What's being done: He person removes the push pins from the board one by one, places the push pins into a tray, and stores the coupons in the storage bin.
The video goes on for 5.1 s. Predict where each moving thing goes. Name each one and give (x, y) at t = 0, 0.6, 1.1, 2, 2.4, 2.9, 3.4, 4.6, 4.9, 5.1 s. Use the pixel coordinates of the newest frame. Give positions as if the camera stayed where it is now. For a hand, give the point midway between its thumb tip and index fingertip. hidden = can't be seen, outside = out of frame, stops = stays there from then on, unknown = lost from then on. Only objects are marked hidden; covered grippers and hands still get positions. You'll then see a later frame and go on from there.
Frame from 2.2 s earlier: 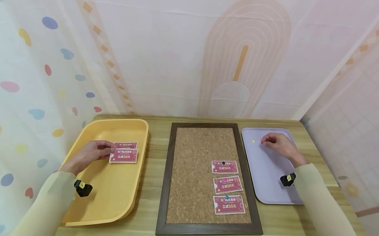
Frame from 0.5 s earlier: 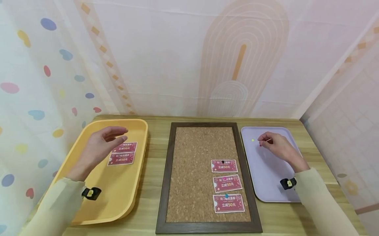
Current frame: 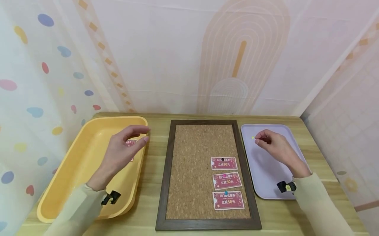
left hand: (141, 133) (173, 142) (192, 150) (206, 156) (207, 156) stops
right hand: (247, 140) (237, 145) (227, 150) (217, 156) (215, 157) stops

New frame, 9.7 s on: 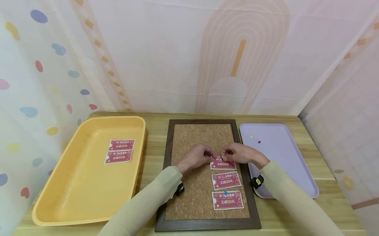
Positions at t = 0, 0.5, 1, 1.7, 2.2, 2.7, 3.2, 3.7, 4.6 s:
pink coupon: (223, 164) (224, 164) (222, 160) (214, 160) (201, 158) (183, 152) (160, 151) (143, 151) (125, 155)
black push pin: (223, 158) (224, 156) (227, 150) (233, 148) (242, 147) (249, 146) (256, 145) (259, 145) (264, 143)
left hand: (205, 158) (205, 157) (204, 154) (196, 152) (182, 148) (164, 144) (143, 143) (127, 145) (109, 147)
right hand: (215, 158) (216, 155) (218, 149) (224, 147) (234, 147) (241, 147) (248, 146) (251, 146) (256, 144)

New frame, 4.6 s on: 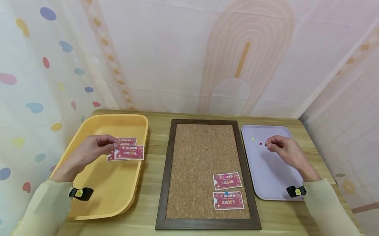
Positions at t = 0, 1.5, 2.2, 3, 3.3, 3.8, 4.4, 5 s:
pink coupon: (129, 152) (120, 159) (120, 160) stops
left hand: (112, 144) (103, 152) (103, 154) (106, 142) (113, 138) (134, 142) (163, 146) (185, 157)
right hand: (258, 145) (253, 146) (252, 149) (252, 147) (251, 146) (248, 149) (239, 155) (231, 160)

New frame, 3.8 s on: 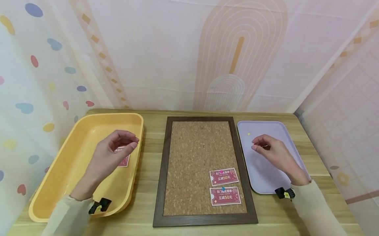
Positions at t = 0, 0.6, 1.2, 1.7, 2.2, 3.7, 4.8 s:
left hand: (129, 141) (159, 144) (181, 155) (190, 160) (194, 164) (202, 170) (206, 173)
right hand: (244, 145) (235, 151) (228, 156) (222, 161) (218, 165) (213, 169) (212, 171)

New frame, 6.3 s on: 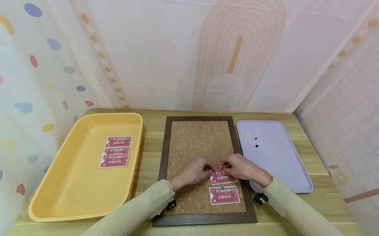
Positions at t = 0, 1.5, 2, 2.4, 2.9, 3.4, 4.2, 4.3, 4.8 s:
pink coupon: (223, 178) (221, 177) (218, 174) (214, 173) (204, 165) (188, 158) (160, 155) (156, 155) (140, 156)
pink push pin: (221, 172) (225, 166) (231, 161) (236, 157) (242, 153) (248, 150) (257, 147) (258, 147) (262, 148)
left hand: (205, 171) (204, 170) (202, 166) (197, 163) (187, 156) (170, 149) (141, 148) (138, 149) (122, 150)
right hand: (212, 171) (218, 165) (222, 159) (227, 156) (233, 153) (240, 151) (247, 147) (248, 147) (253, 147)

